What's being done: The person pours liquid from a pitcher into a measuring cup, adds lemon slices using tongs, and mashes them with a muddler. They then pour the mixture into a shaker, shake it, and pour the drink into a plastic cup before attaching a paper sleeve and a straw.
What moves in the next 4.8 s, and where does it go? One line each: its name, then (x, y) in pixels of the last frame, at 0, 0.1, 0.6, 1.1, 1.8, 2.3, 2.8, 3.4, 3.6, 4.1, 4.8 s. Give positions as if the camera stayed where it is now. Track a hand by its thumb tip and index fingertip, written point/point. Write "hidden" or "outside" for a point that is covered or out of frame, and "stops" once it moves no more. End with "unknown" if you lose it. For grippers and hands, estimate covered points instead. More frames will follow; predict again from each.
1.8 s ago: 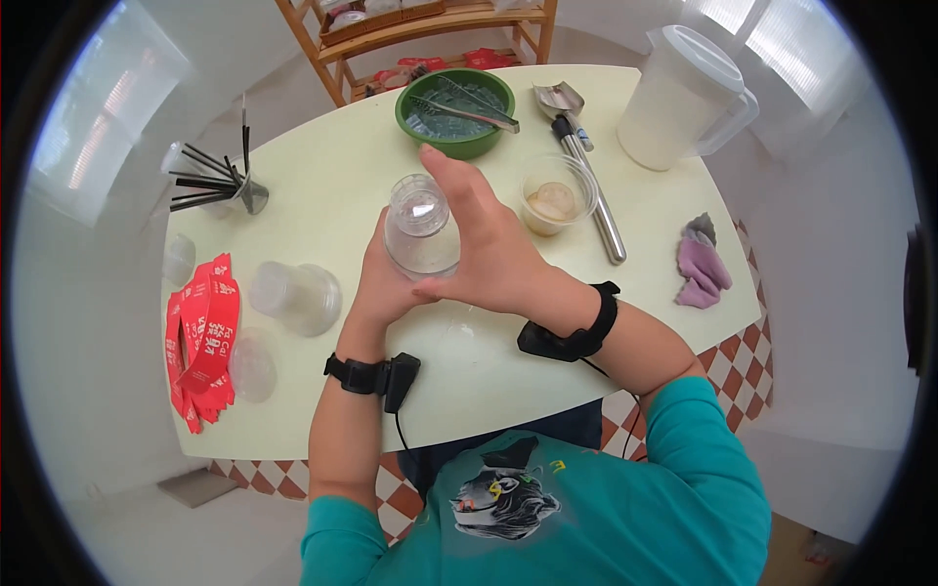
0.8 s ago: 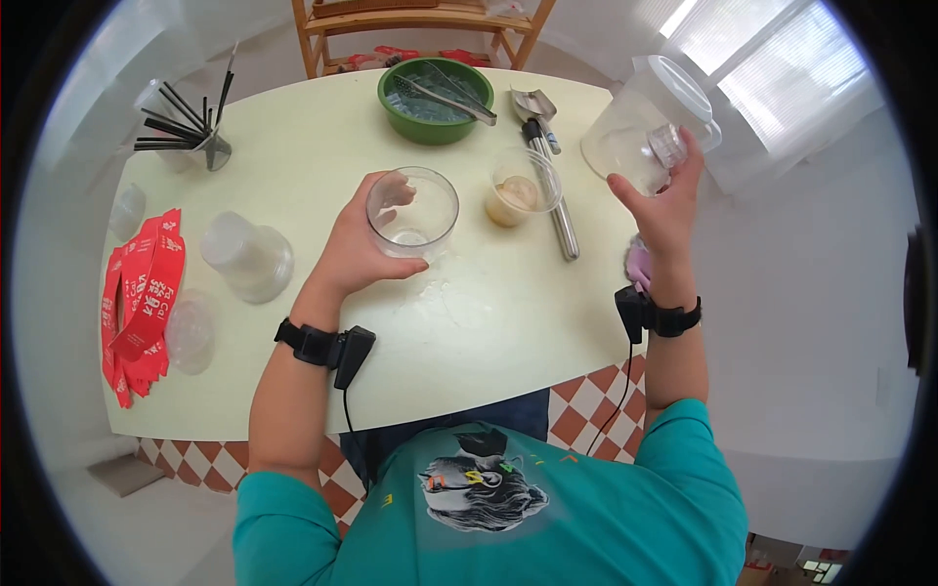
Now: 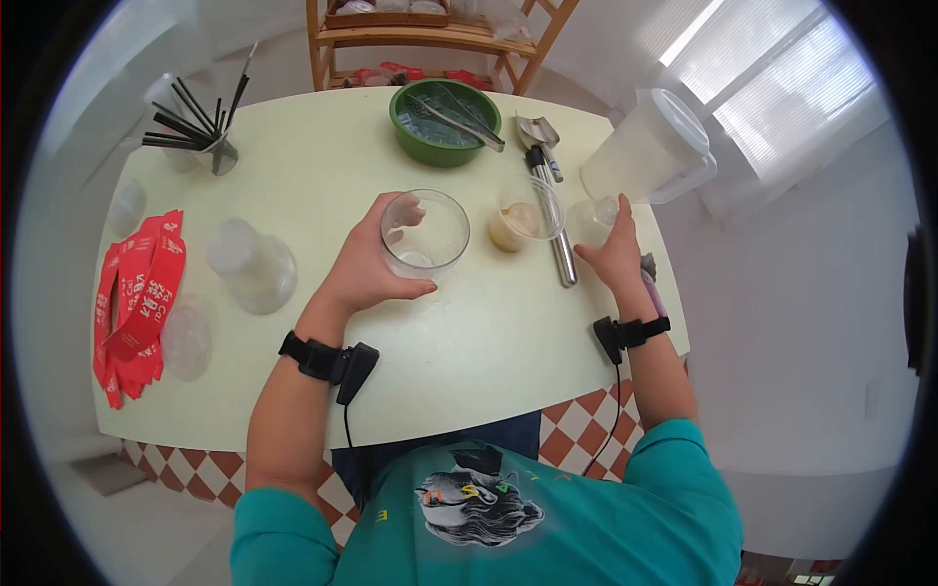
metal tongs: (462, 125) (462, 125) (462, 125) (445, 115) (579, 197) (545, 200) (547, 192) (530, 193) (536, 195) (566, 142) (534, 123)
lemon slice: hidden hidden hidden hidden hidden hidden hidden hidden (512, 220) (501, 174) hidden
right hand: (583, 245)/(621, 198) (592, 241)/(624, 194) (492, 121)/(501, 114) (457, 134)/(477, 122) (627, 199)/(603, 181) (591, 190)/(561, 174) (591, 175)/(569, 164) (572, 172)/(546, 164) (577, 172)/(554, 166) (618, 137)/(594, 119) (564, 147)/(565, 126)

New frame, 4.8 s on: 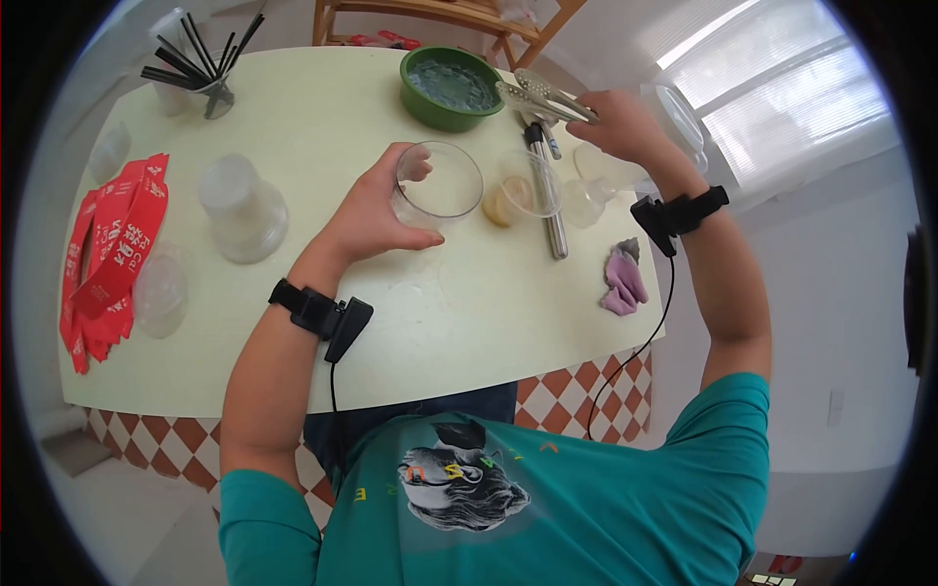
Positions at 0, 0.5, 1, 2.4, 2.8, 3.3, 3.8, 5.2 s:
metal tongs: (547, 98) (478, 82) stops
steel muddler with black tip: (548, 192) (548, 192) (548, 192) (707, 260) (547, 129) (455, 149) (556, 132) (621, 196)
right hand: (574, 124)/(575, 106) (498, 101)/(502, 92) (551, 97)/(550, 79) (788, 340)/(790, 312) (647, 79)/(642, 72) (455, 98)/(473, 91) (663, 76)/(655, 67) (677, 225)/(678, 224)

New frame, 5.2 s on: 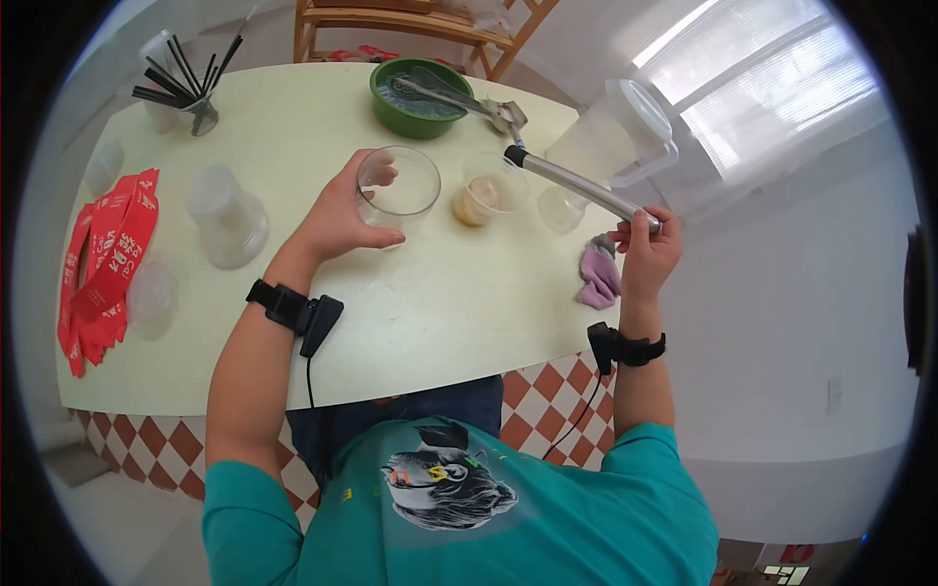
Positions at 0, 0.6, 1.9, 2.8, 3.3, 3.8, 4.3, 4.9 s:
clear measuring shaker cup: (396, 188) (395, 190) (394, 191) (391, 192) (393, 191) (396, 189) (424, 204) (463, 244)
steel muddler with black tip: (583, 186) (512, 160) (488, 160) stops
plastic pitcher with white lid: (613, 138) (613, 138) (613, 138) (613, 138) (610, 135) (622, 142) (683, 176) (613, 207)
left hand: (398, 238)/(388, 160) (395, 242)/(390, 159) (397, 243)/(389, 161) (396, 241)/(389, 159) (397, 241)/(390, 158) (399, 241)/(389, 160) (420, 264)/(421, 171) (451, 316)/(463, 209)
right hand: (642, 210)/(643, 209) (527, 201)/(541, 198) (526, 244)/(539, 204) (637, 149)/(648, 156) (676, 120)/(656, 113) (682, 129)/(666, 118) (771, 177)/(750, 153) (700, 209)/(666, 174)

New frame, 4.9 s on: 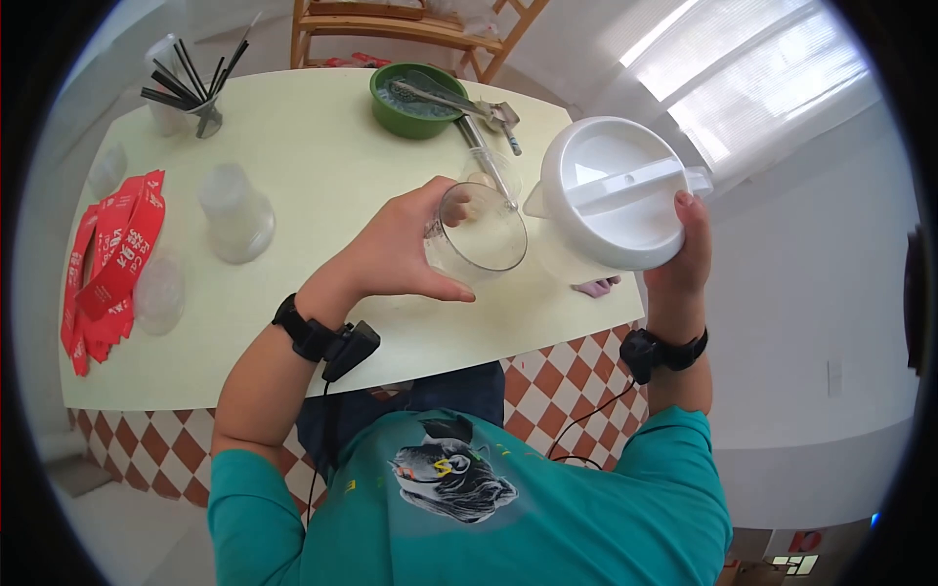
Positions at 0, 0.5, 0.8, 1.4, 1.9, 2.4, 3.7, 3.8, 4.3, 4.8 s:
clear measuring shaker cup: (473, 234) (469, 234) (468, 236) (456, 216) (431, 195) (412, 186) (398, 178) stops
plastic pitcher with white lid: (608, 201) (582, 203) (577, 208) (580, 184) (643, 152) (608, 107) (587, 128) stops
left hand: (465, 301)/(472, 202) (458, 299)/(468, 200) (455, 295)/(464, 201) (452, 280)/(454, 187) (434, 248)/(422, 163) (423, 230)/(402, 157) (408, 224)/(387, 153) stops
right hand: (688, 197)/(656, 168) (648, 201)/(642, 149) (638, 203)/(636, 148) (659, 182)/(633, 147) (743, 144)/(718, 118) (673, 91)/(656, 81) (646, 122)/(630, 122) (641, 129)/(627, 128) (545, 204)/(584, 167) (543, 217)/(579, 175)

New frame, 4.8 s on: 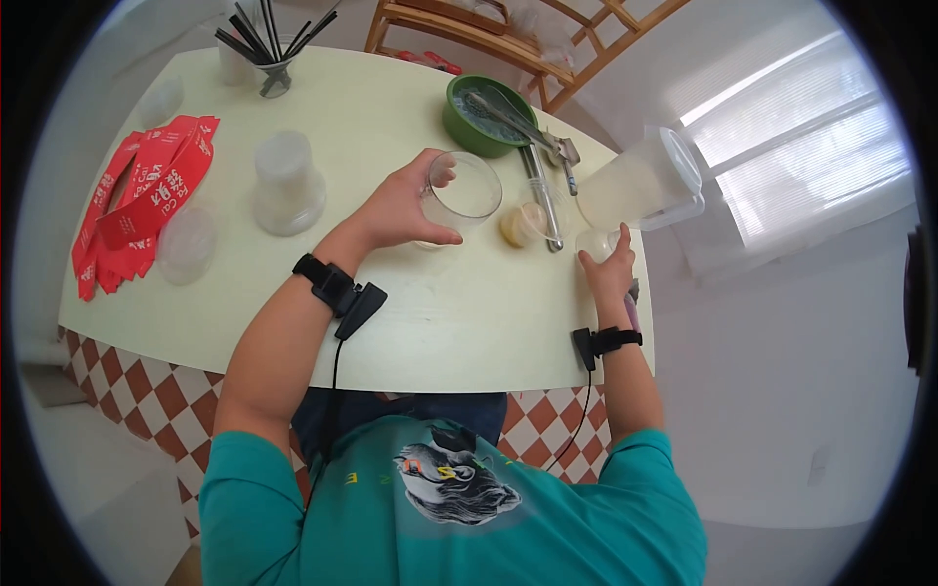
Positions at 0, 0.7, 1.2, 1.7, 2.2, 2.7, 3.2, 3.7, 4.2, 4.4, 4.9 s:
clear measuring shaker cup: (459, 192) (450, 195) (450, 203) (460, 202) (458, 200) (453, 199) (550, 176) (522, 179) (517, 166) (499, 170) (463, 185)
clear domed shaker lid: (598, 246) (483, 161) (501, 163) (517, 177) (508, 181) (498, 180) (660, 168) (599, 153) (615, 158) (588, 155) (512, 161)
lemon slice: hidden hidden hidden hidden hidden hidden (513, 188) (510, 186) (507, 184) (481, 187) hidden
left hand: (454, 240)/(453, 165) (456, 240)/(458, 165) (458, 240)/(456, 162) (456, 241)/(454, 164) (462, 238)/(456, 158) (458, 235)/(452, 154) (430, 213)/(412, 146) (427, 158)/(423, 137) (413, 145)/(413, 137) (429, 160)/(423, 136) (473, 231)/(463, 146)
right hand: (582, 259)/(624, 226) (471, 203)/(528, 121) (480, 215)/(496, 126) (475, 224)/(492, 132) (465, 223)/(501, 127) (456, 218)/(500, 125) (583, 183)/(650, 119) (532, 185)/(616, 112) (547, 188)/(651, 134) (523, 186)/(621, 125) (455, 214)/(540, 120)

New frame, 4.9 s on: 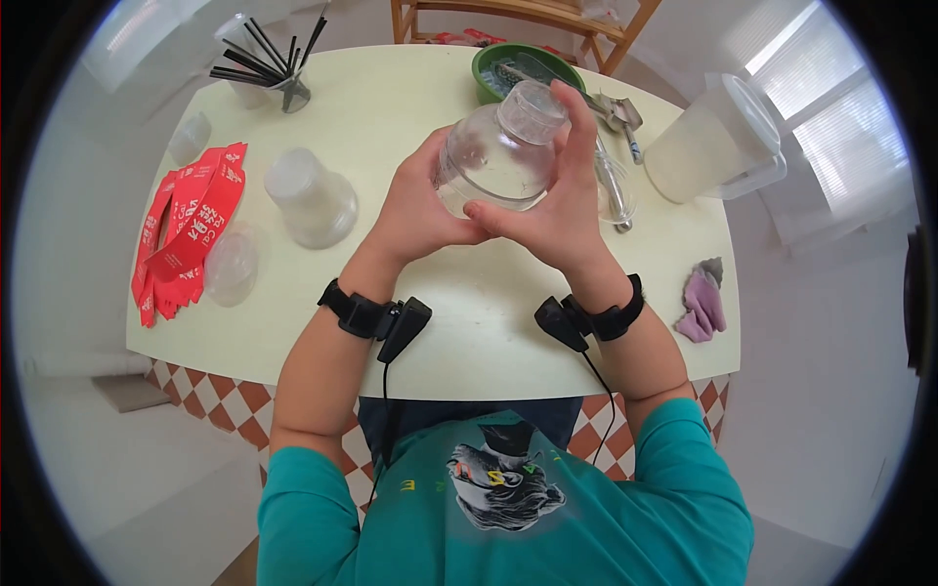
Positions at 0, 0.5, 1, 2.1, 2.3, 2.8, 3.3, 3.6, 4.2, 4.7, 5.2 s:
clear measuring shaker cup: (476, 176) (442, 160) (423, 143) (434, 144) (435, 143) (436, 143) (437, 143) (437, 143) (441, 143) (441, 143) hidden
clear domed shaker lid: (511, 142) (596, 113) (479, 231) stops
metal tongs: (525, 73) (525, 73) (525, 73) (541, 72) (535, 64) (522, 60) (510, 47) (542, 65) (488, 64) (543, 73) (509, 78)
left hand: (501, 227)/(478, 129) (457, 217)/(447, 121) (446, 185)/(401, 107) (454, 191)/(412, 109) (454, 190)/(413, 109) unknown
right hand: (467, 213)/(550, 81) (549, 163)/(636, 79) (474, 270)/(496, 185) (571, 89)/(576, 76) (571, 65)/(563, 51) (561, 57)/(548, 47) (561, 50)/(543, 35) (583, 70)/(576, 61) (550, 69)/(524, 51) (575, 89)/(579, 79) (547, 92)/(549, 67)

